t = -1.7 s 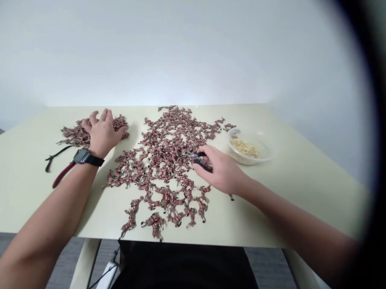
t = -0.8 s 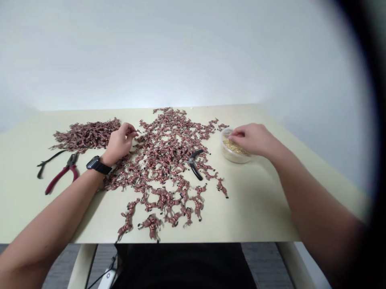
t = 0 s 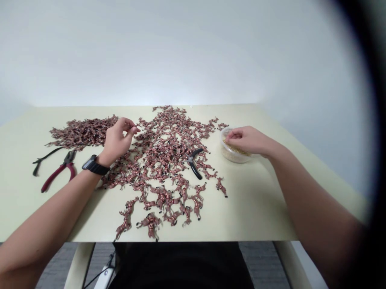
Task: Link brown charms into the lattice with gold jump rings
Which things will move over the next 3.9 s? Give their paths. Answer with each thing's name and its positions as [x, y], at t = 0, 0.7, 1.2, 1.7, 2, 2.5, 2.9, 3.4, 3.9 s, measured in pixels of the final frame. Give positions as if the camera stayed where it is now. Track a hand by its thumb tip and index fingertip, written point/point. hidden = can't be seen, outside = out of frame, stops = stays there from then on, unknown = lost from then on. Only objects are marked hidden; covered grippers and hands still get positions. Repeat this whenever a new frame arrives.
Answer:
brown animal charm: [134, 130] [160, 145] [175, 159] [179, 165] [179, 162] [178, 166] stops
small gold jump ring: hidden hidden [196, 153] [185, 163] [186, 159] [182, 164] stops
left hand: [138, 129]/[136, 127] [161, 143]/[163, 142] [178, 161]/[177, 156] [179, 173]/[185, 163] [181, 171]/[183, 161] [185, 171]/[184, 165] [185, 172]/[184, 167] [180, 171]/[180, 163] [180, 165]/[185, 165]
right hand: [227, 143]/[229, 145] [228, 137]/[231, 140] [197, 155]/[201, 162] [184, 165]/[188, 171] [187, 160]/[190, 166] [187, 166]/[186, 167] [187, 167]/[185, 168] [184, 165]/[185, 169] [187, 166]/[186, 163]

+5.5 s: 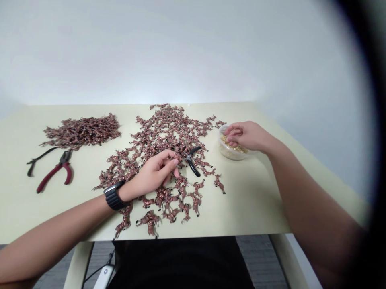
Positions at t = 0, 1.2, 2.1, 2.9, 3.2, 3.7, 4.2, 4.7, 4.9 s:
left hand: [179, 162]/[179, 164] [179, 162]/[179, 164] [182, 162]/[183, 166] [182, 168]/[181, 165] stops
right hand: [234, 137]/[229, 135] [225, 138]/[227, 133] [190, 162]/[194, 162] [186, 160]/[191, 160] [191, 164]/[182, 167] [188, 165]/[184, 167] [181, 164]/[183, 166] [186, 165]/[183, 165] [183, 159]/[185, 164]

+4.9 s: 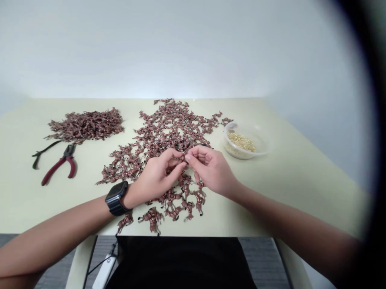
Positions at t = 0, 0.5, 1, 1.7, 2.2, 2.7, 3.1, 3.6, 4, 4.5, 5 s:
black-handled pliers: [200, 147] [200, 147] [200, 147] [196, 156] [191, 149] [189, 153] [191, 153] [194, 151] [192, 156] [190, 159] [190, 159]
brown animal charm: [182, 160] [181, 159] [182, 160] [175, 150] [180, 158] [180, 160] [181, 156] [172, 146] [171, 151] [170, 154] [170, 154]
small gold jump ring: [185, 157] [184, 158] [185, 158] hidden hidden hidden hidden [175, 145] [174, 151] [173, 155] [173, 155]
left hand: [185, 167]/[184, 160] [187, 164]/[185, 161] [183, 168]/[183, 161] [181, 154]/[178, 154] [186, 161]/[184, 170] [188, 163]/[182, 177] [187, 160]/[182, 174] [175, 149]/[173, 157] [171, 153]/[166, 167] [171, 154]/[161, 165] [171, 155]/[160, 165]
right hand: [188, 156]/[189, 162] [189, 165]/[188, 166] [186, 158]/[189, 167] [197, 168]/[206, 171] [205, 138]/[208, 151] [183, 172]/[186, 144] [189, 162]/[189, 146] [193, 159]/[194, 146] [193, 162]/[191, 150] stops

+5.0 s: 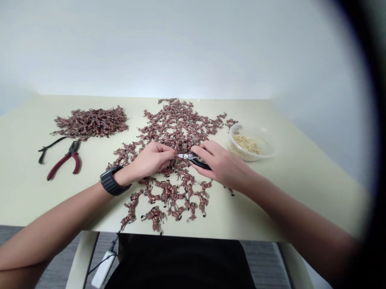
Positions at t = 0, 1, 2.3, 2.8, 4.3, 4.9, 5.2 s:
black-handled pliers: [194, 159] [194, 160] [200, 152] [200, 153] [189, 153] [198, 153] [199, 154]
brown animal charm: [174, 154] [174, 155] [179, 148] [179, 149] [176, 146] [179, 149] [179, 149]
small gold jump ring: [177, 155] [177, 156] [182, 145] [182, 148] [178, 142] [182, 148] [182, 149]
left hand: [175, 155]/[164, 165] [178, 155]/[167, 167] [175, 145]/[183, 145] [175, 146]/[183, 148] [180, 153]/[180, 136] [179, 153]/[182, 152] [177, 151]/[182, 151]
right hand: [196, 165]/[192, 151] [196, 166]/[192, 155] [200, 159]/[197, 147] [199, 162]/[196, 149] [188, 159]/[184, 161] [199, 161]/[196, 149] [200, 160]/[197, 149]

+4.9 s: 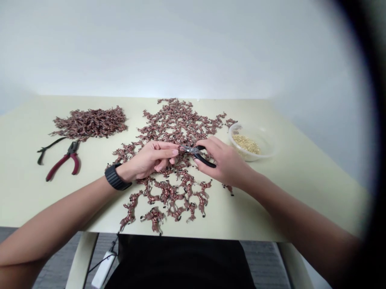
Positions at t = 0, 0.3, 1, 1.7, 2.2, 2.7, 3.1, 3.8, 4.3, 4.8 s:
brown animal charm: [178, 149] [178, 149] [178, 149] [178, 147] [178, 148] [178, 148] [178, 148] [178, 151] [174, 142] [179, 148]
small gold jump ring: [181, 148] [182, 149] [181, 148] [182, 145] [181, 147] [181, 147] [181, 148] [181, 148] [177, 141] [182, 148]
left hand: [178, 153]/[182, 152] [176, 151]/[181, 151] [179, 158]/[184, 153] [179, 152]/[182, 152] [179, 151]/[182, 150] [179, 151]/[183, 149] [179, 150]/[182, 149] [179, 159]/[186, 150] [176, 149]/[178, 138] [179, 152]/[184, 146]
right hand: [198, 161]/[196, 149] [200, 160]/[196, 149] [198, 159]/[195, 160] [200, 159]/[199, 153] [201, 159]/[198, 148] [200, 159]/[198, 147] [201, 159]/[198, 148] [199, 160]/[198, 161] [200, 155]/[199, 152] [200, 160]/[197, 149]

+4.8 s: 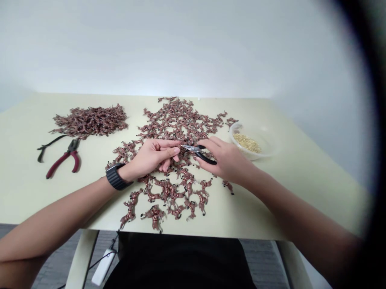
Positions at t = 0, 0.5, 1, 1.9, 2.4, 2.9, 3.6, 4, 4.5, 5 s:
black-handled pliers: [199, 152] [200, 151] [196, 148] [200, 152] [202, 148] [200, 151] [200, 152] [196, 152] [198, 156] [204, 146]
left hand: [180, 151]/[184, 144] [181, 153]/[185, 144] [178, 150]/[181, 135] [180, 154]/[184, 145] [181, 152]/[182, 143] [181, 152]/[182, 145] [181, 152]/[183, 146] [181, 155]/[184, 147] [172, 150]/[181, 145] [179, 151]/[181, 141]
right hand: [200, 159]/[197, 147] [199, 159]/[198, 154] [200, 154]/[200, 162] [198, 159]/[199, 159] [201, 155]/[201, 157] [199, 160]/[201, 157] [198, 160]/[199, 156] [198, 156]/[198, 164] [199, 153]/[196, 166] [206, 142]/[202, 155]

